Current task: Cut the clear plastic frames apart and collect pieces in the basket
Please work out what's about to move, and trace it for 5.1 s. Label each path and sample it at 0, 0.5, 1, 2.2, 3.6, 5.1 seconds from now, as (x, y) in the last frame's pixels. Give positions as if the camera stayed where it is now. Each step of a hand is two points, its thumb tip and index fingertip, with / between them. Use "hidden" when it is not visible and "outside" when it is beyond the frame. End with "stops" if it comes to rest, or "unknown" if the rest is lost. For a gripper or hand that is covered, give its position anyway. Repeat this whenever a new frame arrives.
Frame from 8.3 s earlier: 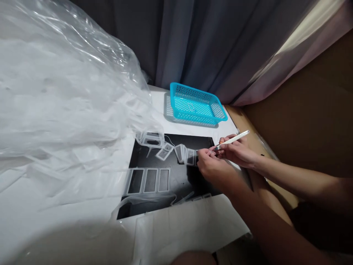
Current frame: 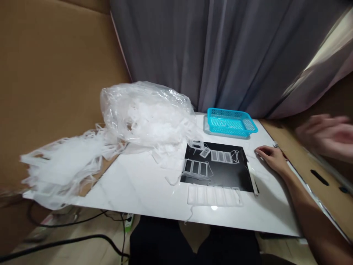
white craft knife: (253, 179) (253, 179) (240, 170) stops
clear rectangular plastic frame: hidden hidden hidden (243, 159) (231, 145) (230, 147)
right hand: (256, 150)/(255, 152) (253, 165)/(248, 165) (248, 171)/(242, 168) (248, 158)/(246, 155) (235, 138)/(239, 135) (234, 145)/(234, 144)

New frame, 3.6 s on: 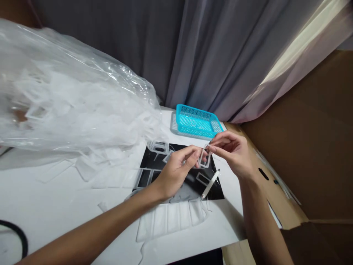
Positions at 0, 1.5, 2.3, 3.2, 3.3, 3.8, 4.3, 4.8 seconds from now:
clear rectangular plastic frame: (205, 157) (202, 159) (198, 158) (198, 162) (199, 162) (200, 157) (201, 156) (195, 160)
left hand: (201, 151)/(206, 158) (204, 160)/(204, 161) (198, 160)/(199, 162) (205, 158)/(200, 163) (207, 158)/(202, 164) (202, 157)/(199, 150) (203, 154)/(200, 160) (198, 155)/(196, 161)
right hand: (209, 149)/(214, 143) (207, 156)/(208, 156) (202, 157)/(199, 160) (198, 165)/(200, 166) (198, 166)/(201, 166) (205, 158)/(206, 160) (208, 153)/(208, 156) (198, 156)/(197, 161)

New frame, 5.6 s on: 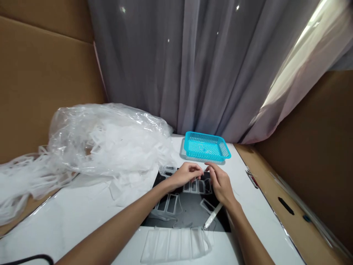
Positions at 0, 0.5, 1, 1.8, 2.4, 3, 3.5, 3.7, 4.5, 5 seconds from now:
clear rectangular plastic frame: (205, 172) (218, 167) (201, 142) (187, 143) (185, 141) (192, 122) (197, 119) (193, 118) (194, 126) (181, 116)
left hand: (207, 171)/(204, 174) (220, 169)/(214, 169) (201, 142)/(196, 143) (189, 141)/(186, 145) (189, 139)/(186, 140) (203, 134)/(199, 140) (196, 132)/(197, 140) (194, 135)/(198, 144) (189, 122)/(187, 134) (171, 112)/(165, 124)
right hand: (210, 169)/(204, 166) (220, 165)/(218, 169) (205, 141)/(205, 146) (200, 144)/(195, 150) (197, 142)/(194, 147) (203, 130)/(201, 131) (204, 135)/(197, 136) (202, 135)/(195, 140) (217, 125)/(213, 135) (227, 122)/(226, 128)

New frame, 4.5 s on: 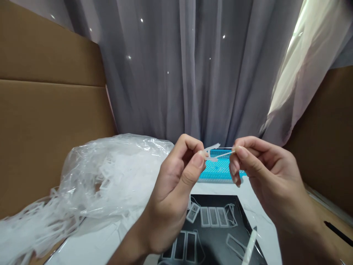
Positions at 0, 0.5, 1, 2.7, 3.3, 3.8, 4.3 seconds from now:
white craft knife: (250, 247) (250, 247) (250, 247) (250, 247) (250, 247) (250, 247) outside
clear rectangular plastic frame: (210, 153) (193, 144) (193, 150) hidden hidden hidden hidden
left hand: (204, 152)/(203, 165) (182, 142)/(177, 156) (192, 144)/(186, 157) unknown
right hand: (235, 148)/(232, 160) (242, 137)/(241, 144) (238, 164)/(233, 163) (258, 196)/(250, 194) (227, 205)/(225, 206) (243, 243)/(242, 230) (272, 257)/(272, 258)

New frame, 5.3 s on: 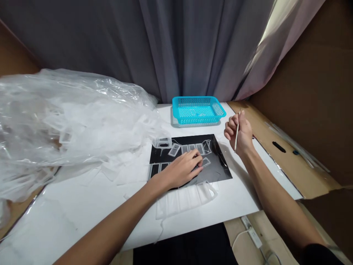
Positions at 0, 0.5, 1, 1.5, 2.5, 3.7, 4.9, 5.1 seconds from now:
white craft knife: (237, 132) (210, 144) (201, 148) (203, 144) (212, 137) (209, 138) (205, 141) (202, 147)
clear rectangular plastic frame: (205, 162) (198, 151) (191, 147) (191, 144) (192, 145) (195, 144) (195, 147) (196, 148)
left hand: (204, 166)/(200, 168) (198, 145)/(194, 149) (195, 147)/(194, 147) (191, 145)/(187, 138) (187, 140)/(186, 139) (197, 146)/(195, 145) (196, 147)/(197, 149) (197, 148)/(198, 151)
right hand: (244, 106)/(237, 123) (198, 154)/(203, 156) (195, 150)/(195, 153) (199, 144)/(195, 140) (196, 144)/(198, 146) (196, 146)/(200, 147) (194, 148)/(200, 151) (198, 148)/(201, 153)

